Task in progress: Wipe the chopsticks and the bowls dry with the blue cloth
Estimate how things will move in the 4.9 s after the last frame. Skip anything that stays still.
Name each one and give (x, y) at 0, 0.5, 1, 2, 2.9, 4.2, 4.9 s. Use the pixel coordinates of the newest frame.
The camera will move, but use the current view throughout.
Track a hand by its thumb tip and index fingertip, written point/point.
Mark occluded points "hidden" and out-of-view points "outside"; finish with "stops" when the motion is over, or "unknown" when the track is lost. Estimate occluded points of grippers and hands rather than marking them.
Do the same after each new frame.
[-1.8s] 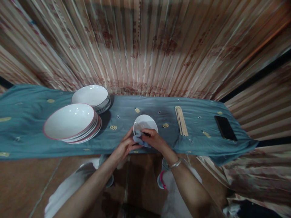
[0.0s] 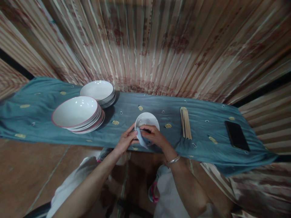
blue cloth: (141, 138) (154, 131) (153, 122) (141, 129) (153, 122) (137, 136) (149, 125)
left hand: (138, 131)/(137, 123) (138, 131)/(138, 122) (140, 129)/(139, 121) (138, 125)/(139, 121) (140, 126)/(139, 121) (138, 125)/(141, 123) (142, 128)/(142, 121)
right hand: (139, 133)/(137, 134) (147, 137)/(144, 135) (151, 126)/(148, 121) (141, 131)/(138, 122) (154, 128)/(151, 122) (137, 129)/(139, 133) (150, 122)/(149, 123)

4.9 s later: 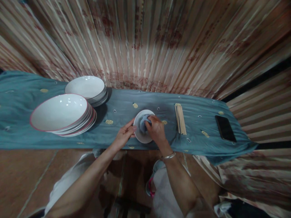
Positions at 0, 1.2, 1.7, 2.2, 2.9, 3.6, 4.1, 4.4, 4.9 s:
blue cloth: (145, 123) (138, 132) (143, 120) (149, 120) (148, 140) (137, 130) (142, 119) stops
right hand: (146, 120)/(145, 121) (139, 134)/(133, 126) (140, 132)/(139, 116) (149, 127)/(149, 117) (149, 140)/(146, 139) (138, 129)/(137, 127) (144, 117)/(142, 116) (148, 115)/(146, 114) (145, 116)/(145, 114)

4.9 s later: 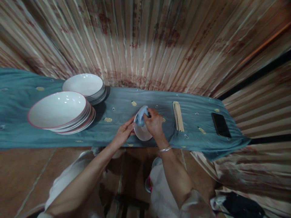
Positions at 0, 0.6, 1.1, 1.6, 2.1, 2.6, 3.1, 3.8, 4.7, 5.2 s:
blue cloth: (141, 116) (148, 119) (150, 134) (137, 136) (136, 127) (143, 117) (148, 120) (155, 142) (141, 141) (140, 130)
right hand: (144, 113)/(144, 112) (152, 117)/(154, 118) (153, 133)/(149, 129) (137, 133)/(136, 134) (135, 121)/(137, 127) (144, 109)/(147, 117) (152, 113)/(153, 114) (152, 132)/(154, 134) (137, 133)/(144, 138) (136, 122)/(139, 127)

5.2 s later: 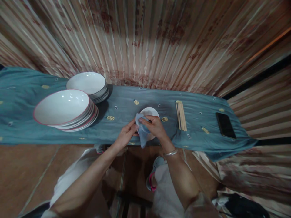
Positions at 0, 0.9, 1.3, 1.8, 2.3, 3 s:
blue cloth: (142, 128) (153, 128) (152, 137) (143, 129) (143, 122) (152, 120)
right hand: (139, 120)/(141, 125) (153, 123)/(155, 124) (148, 129)/(150, 130) (142, 128)/(141, 130) (146, 120)/(142, 114) (157, 114)/(156, 113)

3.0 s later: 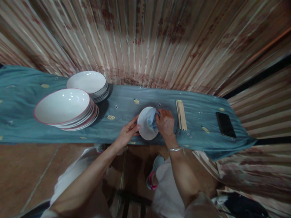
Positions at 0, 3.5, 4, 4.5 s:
small white bowl with red flower: (148, 124) (141, 118) (139, 115) (137, 109)
blue cloth: (152, 119) hidden (169, 116) (130, 114)
left hand: (141, 126)/(139, 116) (142, 133)/(148, 131) (140, 124)/(141, 126) (135, 122)/(137, 119)

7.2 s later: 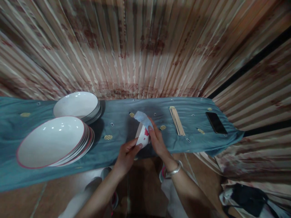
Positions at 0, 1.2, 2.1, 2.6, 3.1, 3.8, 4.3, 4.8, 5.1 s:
small white bowl with red flower: (143, 133) (136, 129) (128, 125) (129, 125) (134, 125) (138, 130) (138, 133) (138, 134) (136, 136)
blue cloth: (143, 119) (146, 125) (136, 145) (130, 144) (131, 139) (135, 128) (140, 120) (143, 118) (146, 118)
left hand: (144, 144)/(147, 143) (135, 135)/(136, 130) (128, 128)/(128, 122) (129, 129)/(129, 127) (126, 128)/(128, 133) (136, 137)/(134, 140) (135, 137)/(138, 137) (134, 136)/(135, 137) (127, 133)/(127, 134)
right hand: (150, 127)/(147, 117) (148, 125)/(141, 124) (126, 161)/(125, 145) (125, 158)/(128, 139) (126, 154)/(128, 135) (135, 140)/(137, 122) (143, 130)/(142, 116) (148, 122)/(138, 123) (151, 119)/(143, 126)

